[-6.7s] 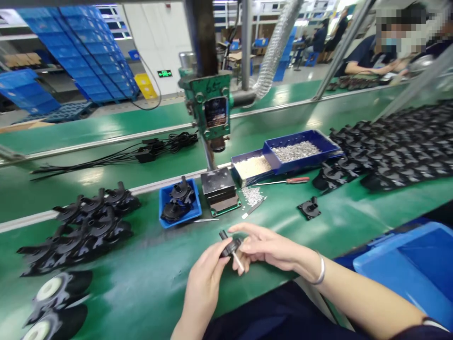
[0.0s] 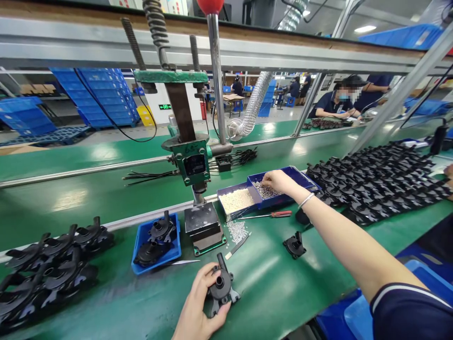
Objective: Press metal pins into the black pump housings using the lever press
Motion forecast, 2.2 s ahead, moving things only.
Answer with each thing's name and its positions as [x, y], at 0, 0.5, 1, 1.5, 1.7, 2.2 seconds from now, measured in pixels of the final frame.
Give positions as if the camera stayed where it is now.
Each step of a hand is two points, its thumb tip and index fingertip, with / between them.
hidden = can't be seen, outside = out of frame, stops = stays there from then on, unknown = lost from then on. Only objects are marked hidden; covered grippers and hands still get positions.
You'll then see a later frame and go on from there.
left hand: [221, 300]/[219, 275] [230, 310]/[218, 270] [218, 291]/[210, 281] [176, 282]/[172, 275] [193, 288]/[190, 288] [207, 291]/[210, 291]
right hand: [263, 183]/[264, 186] [239, 230]/[242, 232] [214, 295]/[216, 300] [232, 247]/[232, 245] [234, 249]/[233, 243] [232, 277]/[232, 277]

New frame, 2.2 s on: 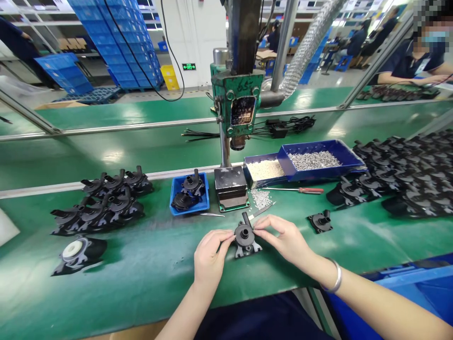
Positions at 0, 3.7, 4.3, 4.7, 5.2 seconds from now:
left hand: [232, 238]/[235, 238] [169, 272]/[179, 255] [241, 256]/[232, 226] [244, 249]/[240, 223] [241, 251]/[238, 225]
right hand: [257, 232]/[256, 232] [270, 240]/[266, 225] [308, 162]/[304, 157] [293, 160]/[295, 160] [301, 147]/[302, 150]

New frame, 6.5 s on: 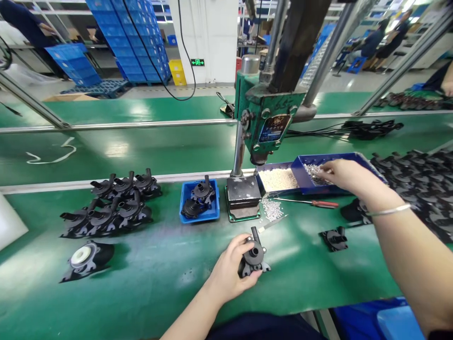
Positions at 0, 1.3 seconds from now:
right hand: [312, 168]/[319, 174] [264, 276]/[255, 273]

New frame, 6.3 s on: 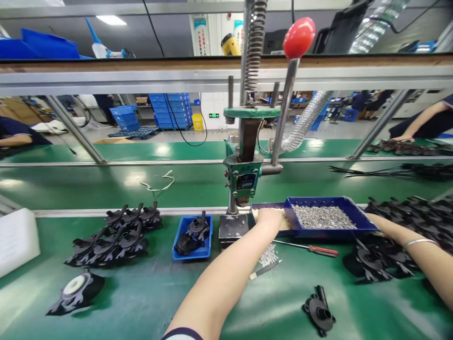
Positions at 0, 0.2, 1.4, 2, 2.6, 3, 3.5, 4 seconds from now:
black pump cover with spout: [319, 313] [319, 313] [319, 313] [319, 313] [319, 313] [319, 313] outside [223, 300]
white shaft pin: hidden hidden [250, 287] [239, 293] [239, 297] [276, 308] outside [253, 287]

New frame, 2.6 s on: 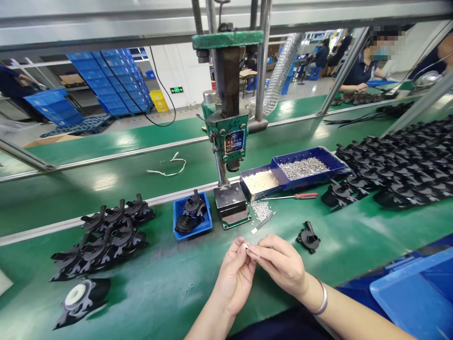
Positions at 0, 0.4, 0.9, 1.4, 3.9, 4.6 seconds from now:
black pump cover with spout: [308, 238] [308, 238] [307, 291] [232, 257] [265, 242] [247, 247]
black pump housing with white rotor: [82, 299] [82, 299] [82, 299] [82, 299] [141, 306] [241, 264]
white shaft pin: [248, 248] [279, 246] [317, 272] [258, 237] [252, 260] hidden
left hand: [247, 245]/[243, 239] [267, 260]/[259, 244] [311, 308]/[318, 259] [223, 244]/[229, 241] [166, 309]/[154, 280] [254, 280]/[234, 240]
right hand: [257, 255]/[250, 252] [283, 252]/[281, 258] [316, 280]/[322, 296] [259, 246]/[261, 255] [255, 242]/[249, 237] [240, 247]/[245, 245]

